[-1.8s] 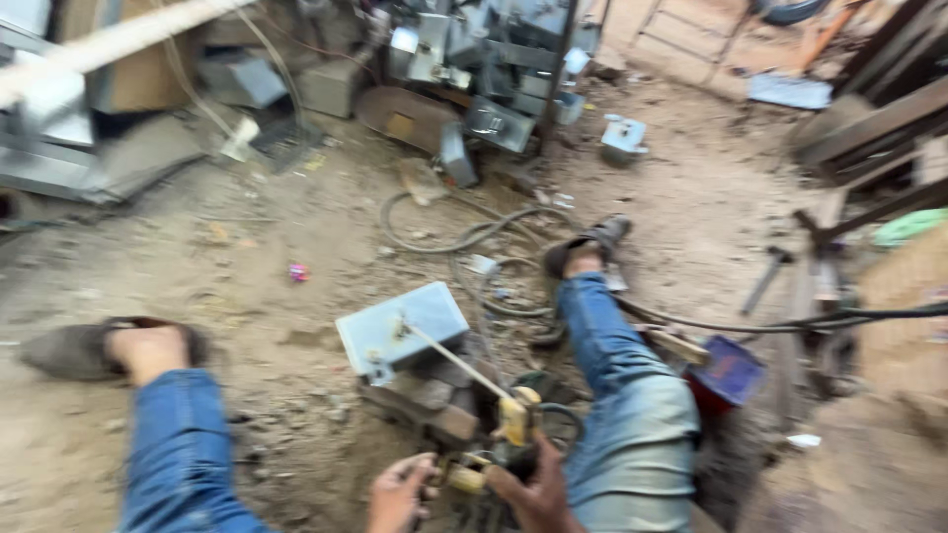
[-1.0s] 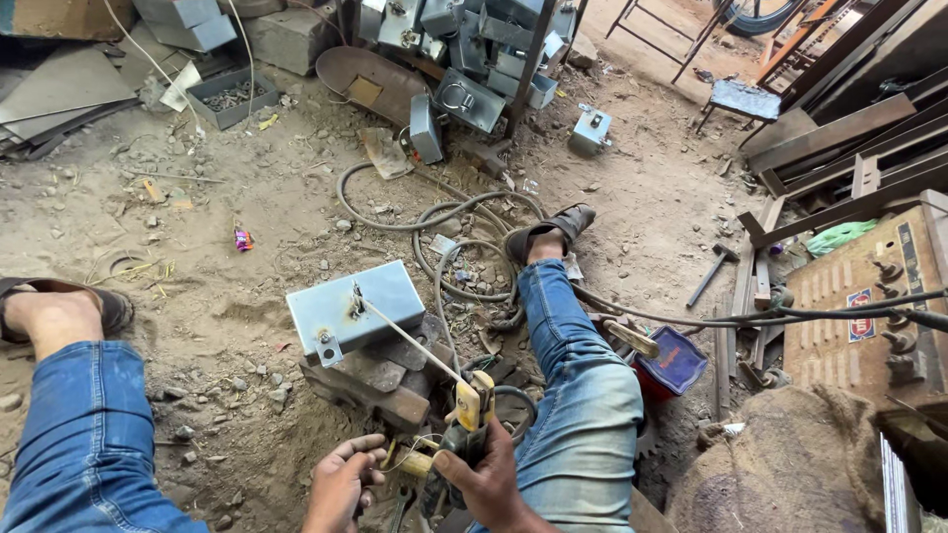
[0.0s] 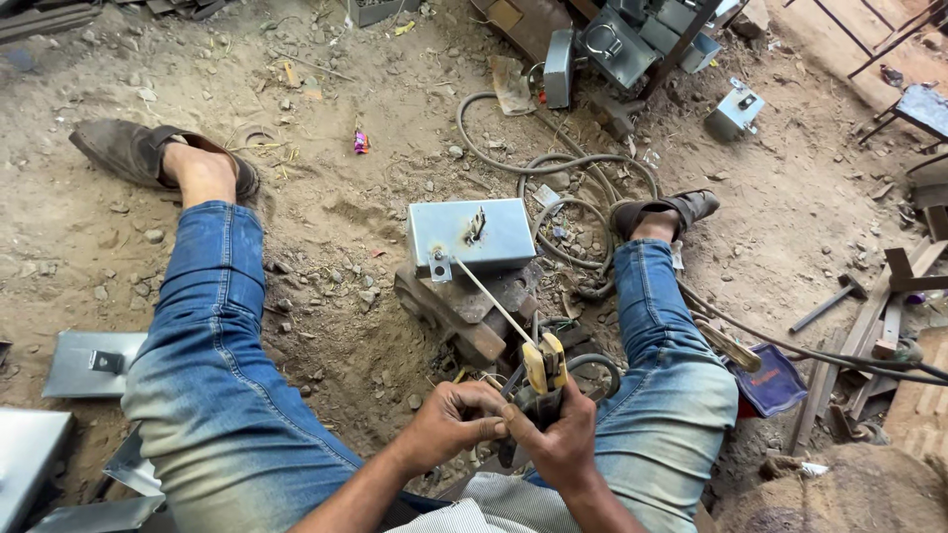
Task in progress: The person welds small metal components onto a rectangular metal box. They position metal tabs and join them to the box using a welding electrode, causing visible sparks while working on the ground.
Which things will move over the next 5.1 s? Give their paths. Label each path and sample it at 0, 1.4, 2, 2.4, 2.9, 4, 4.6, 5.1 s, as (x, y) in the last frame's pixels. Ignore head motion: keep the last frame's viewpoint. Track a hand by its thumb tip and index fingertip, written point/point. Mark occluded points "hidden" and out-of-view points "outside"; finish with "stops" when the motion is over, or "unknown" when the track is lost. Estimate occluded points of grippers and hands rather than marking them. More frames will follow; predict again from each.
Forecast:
yellow and black welding electrode holder with rod: (544, 379) (547, 382) (549, 382) (566, 387) (546, 390) (506, 391) (511, 393) (518, 391)
left hand: (503, 428)/(508, 418) (505, 434)/(510, 427) (502, 435)/(508, 427) (505, 426)/(511, 428) (487, 433)/(506, 440) (468, 401)/(487, 435) (486, 405)/(491, 433) (478, 403)/(491, 436)
right hand: (508, 406)/(526, 377) (512, 412)/(547, 347) (512, 417)/(537, 370) (530, 408)/(548, 388) (513, 421)/(534, 377) (483, 423)/(500, 367) (484, 426)/(508, 362) (492, 420)/(512, 383)

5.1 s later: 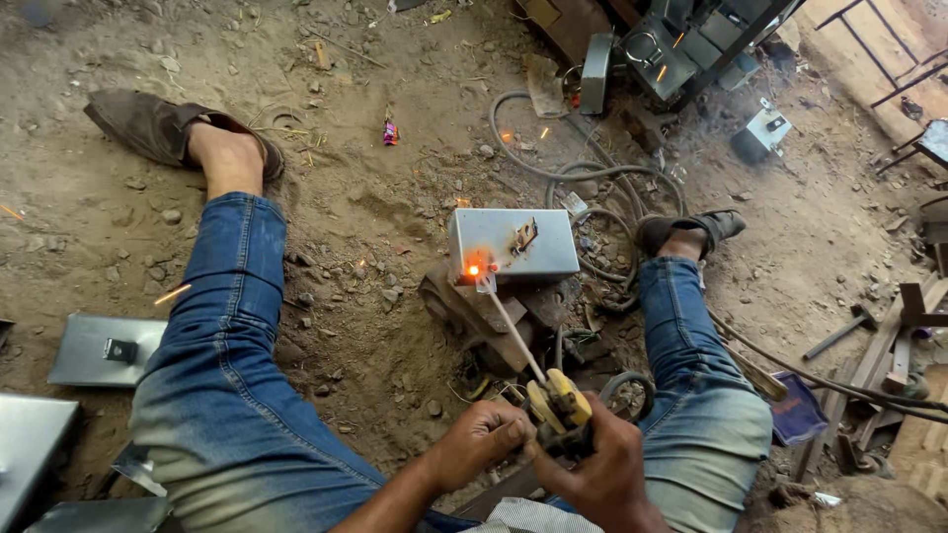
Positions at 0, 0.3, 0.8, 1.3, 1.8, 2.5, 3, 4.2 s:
yellow and black welding electrode holder with rod: (561, 412) (550, 411) (605, 412) (622, 415) (673, 423) (737, 290) (659, 281) (670, 307)
left hand: (520, 422)/(527, 454) (522, 419)/(520, 453) (517, 414)/(529, 445) (503, 408)/(501, 432) (524, 510)/(528, 506) (552, 304)/(551, 305) (523, 157)/(529, 167) (526, 161)/(517, 151)
right hand: (534, 441)/(554, 402) (526, 443)/(543, 388) (557, 432)/(584, 391) (580, 436)/(601, 408) (618, 435)/(637, 421) (691, 318)/(703, 308) (621, 287)/(638, 288) (632, 304)/(659, 293)

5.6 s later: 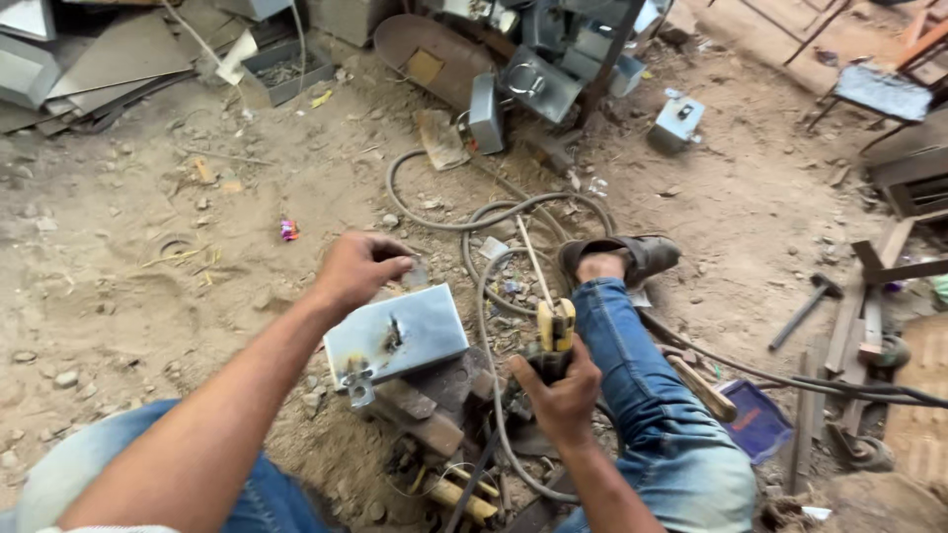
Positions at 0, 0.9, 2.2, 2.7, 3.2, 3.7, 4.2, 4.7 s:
yellow and black welding electrode holder with rod: (552, 341) (554, 391) (527, 402) (521, 402) (531, 404) (518, 401) stops
left hand: (406, 263)/(410, 257) (417, 278)/(418, 267) (412, 273)/(417, 266) (411, 274)/(412, 259) (402, 265)/(407, 238) (411, 271)/(405, 249) (413, 271)/(406, 247) (402, 268)/(396, 229)
right hand: (511, 358)/(536, 349) (513, 421)/(534, 401) (481, 439)/(508, 417) (477, 437)/(502, 415) (488, 435)/(509, 419) (475, 435)/(497, 414) (478, 437)/(501, 414) (469, 437)/(490, 407)

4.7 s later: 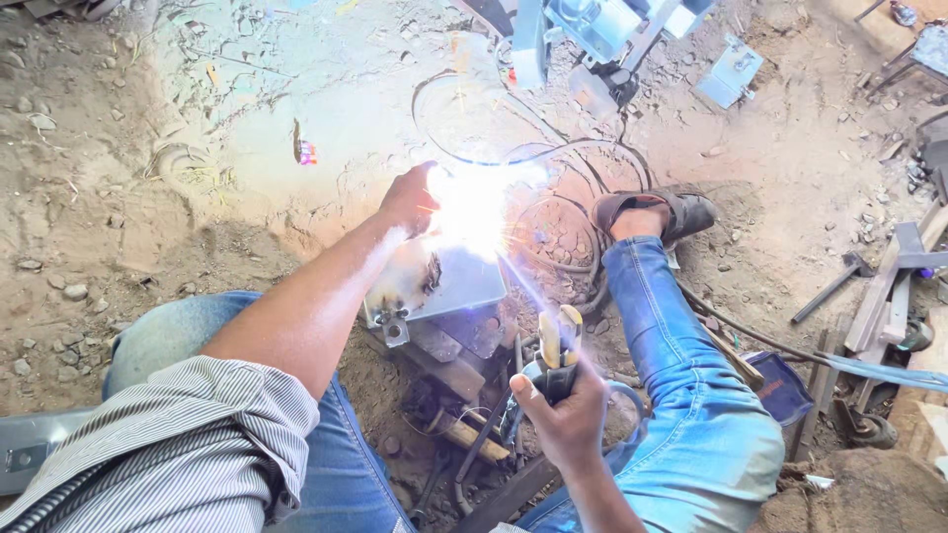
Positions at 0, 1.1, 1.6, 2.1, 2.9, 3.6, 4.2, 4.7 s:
yellow and black welding electrode holder with rod: (558, 352) (576, 360) (573, 359) (512, 369) (503, 365) (505, 367) (529, 370) (527, 369)
left hand: (441, 212)/(437, 171) (463, 220)/(464, 214) (462, 220)/(463, 212) (379, 88)/(367, 120) (372, 108)/(359, 121) (381, 115)/(367, 121) stops
right hand: (514, 377)/(533, 352) (530, 378)/(551, 368) (527, 379)/(549, 368) (482, 391)/(505, 367) (476, 387)/(505, 365) (477, 390)/(502, 366) (490, 383)/(515, 357) (495, 390)/(515, 366)

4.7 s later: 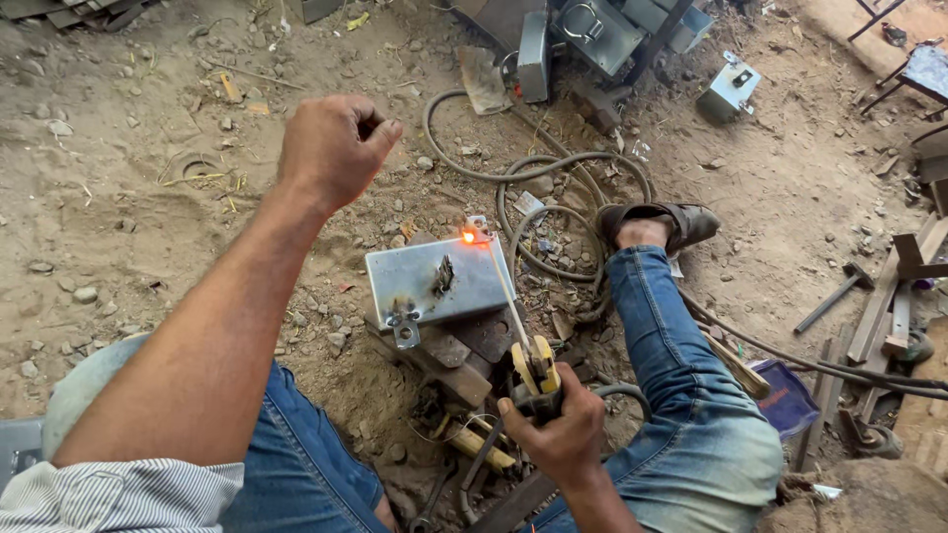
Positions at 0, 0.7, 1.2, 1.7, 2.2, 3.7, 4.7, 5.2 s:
yellow and black welding electrode holder with rod: (535, 378) (529, 377) (529, 379) (576, 361) (674, 389) (652, 356) (630, 348) (633, 345)
left hand: (396, 126)/(381, 131) (396, 129)/(387, 130) (402, 130)/(388, 134) (399, 132)/(381, 140) (392, 144)/(381, 137) (404, 172)/(396, 167) (412, 251)/(409, 226) (391, 269)/(398, 229)
right hand: (503, 398)/(523, 375) (498, 400)/(522, 378) (500, 401)/(521, 380) (539, 383)/(556, 366) (718, 402)/(668, 377) (700, 356)/(648, 338) (687, 348)/(634, 320) (686, 351)/(635, 323)

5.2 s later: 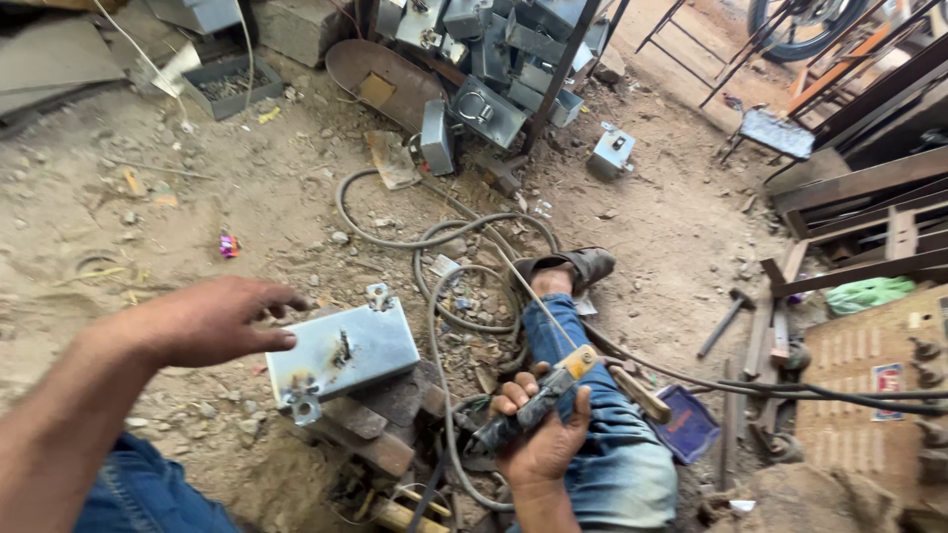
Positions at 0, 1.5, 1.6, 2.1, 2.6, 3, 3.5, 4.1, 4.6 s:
yellow and black welding electrode holder with rod: (547, 394) (603, 420) (601, 420) (600, 418) (590, 421) (578, 407) stops
left hand: (298, 348)/(307, 307) (277, 333)/(279, 292) (276, 332)/(279, 290) (281, 335)/(282, 295) (284, 339)/(288, 298) (290, 336)/(299, 294) (285, 335)/(292, 294) stops
right hand: (594, 394)/(547, 372) (648, 406)/(605, 392) (647, 404)/(605, 391) (645, 402)/(602, 390) (635, 402)/(594, 393) (617, 384)/(578, 389) stops

